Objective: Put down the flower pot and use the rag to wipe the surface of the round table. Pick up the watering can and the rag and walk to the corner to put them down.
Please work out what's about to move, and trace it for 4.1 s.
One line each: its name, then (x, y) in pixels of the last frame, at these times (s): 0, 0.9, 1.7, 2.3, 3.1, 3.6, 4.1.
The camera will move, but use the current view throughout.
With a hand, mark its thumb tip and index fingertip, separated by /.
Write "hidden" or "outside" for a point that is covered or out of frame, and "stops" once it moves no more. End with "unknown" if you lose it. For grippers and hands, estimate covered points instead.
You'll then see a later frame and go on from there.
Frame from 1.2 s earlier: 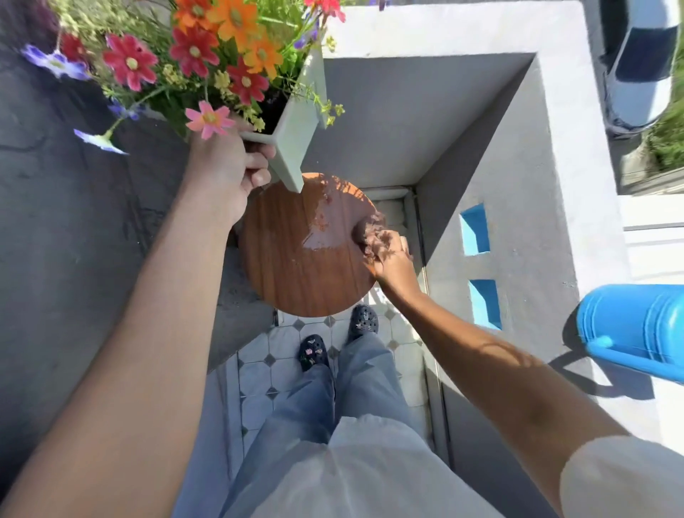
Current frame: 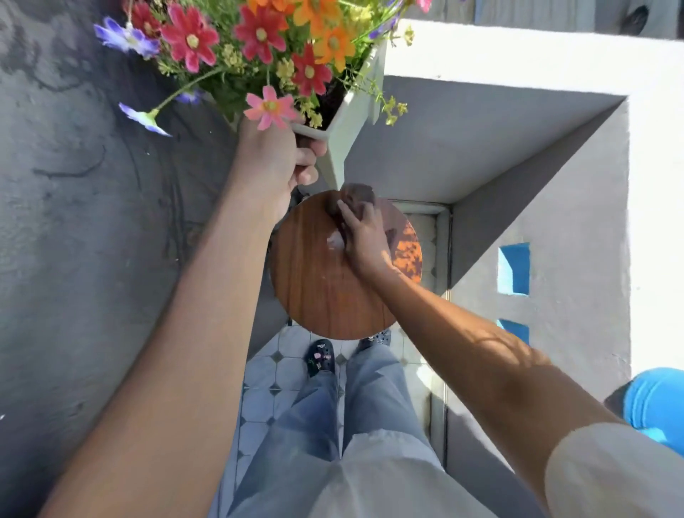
white flower pot with colorful flowers: (289, 75) (309, 146) (347, 254) (345, 266) stops
brown rag: (355, 203) (378, 256) (428, 362) (581, 447) outside outside (513, 385)
blue watering can: (657, 406) (657, 406) (657, 406) (657, 406) outside (630, 397) (450, 310)
left hand: (282, 126)/(300, 126) (301, 222)/(317, 218) (366, 319)/(383, 342) (450, 355)/(462, 376) outside outside (488, 308)/(474, 320)
right hand: (350, 231)/(343, 204) (388, 273)/(376, 258) (428, 362)/(437, 338) (588, 450)/(616, 420) outside outside (516, 385)/(529, 368)

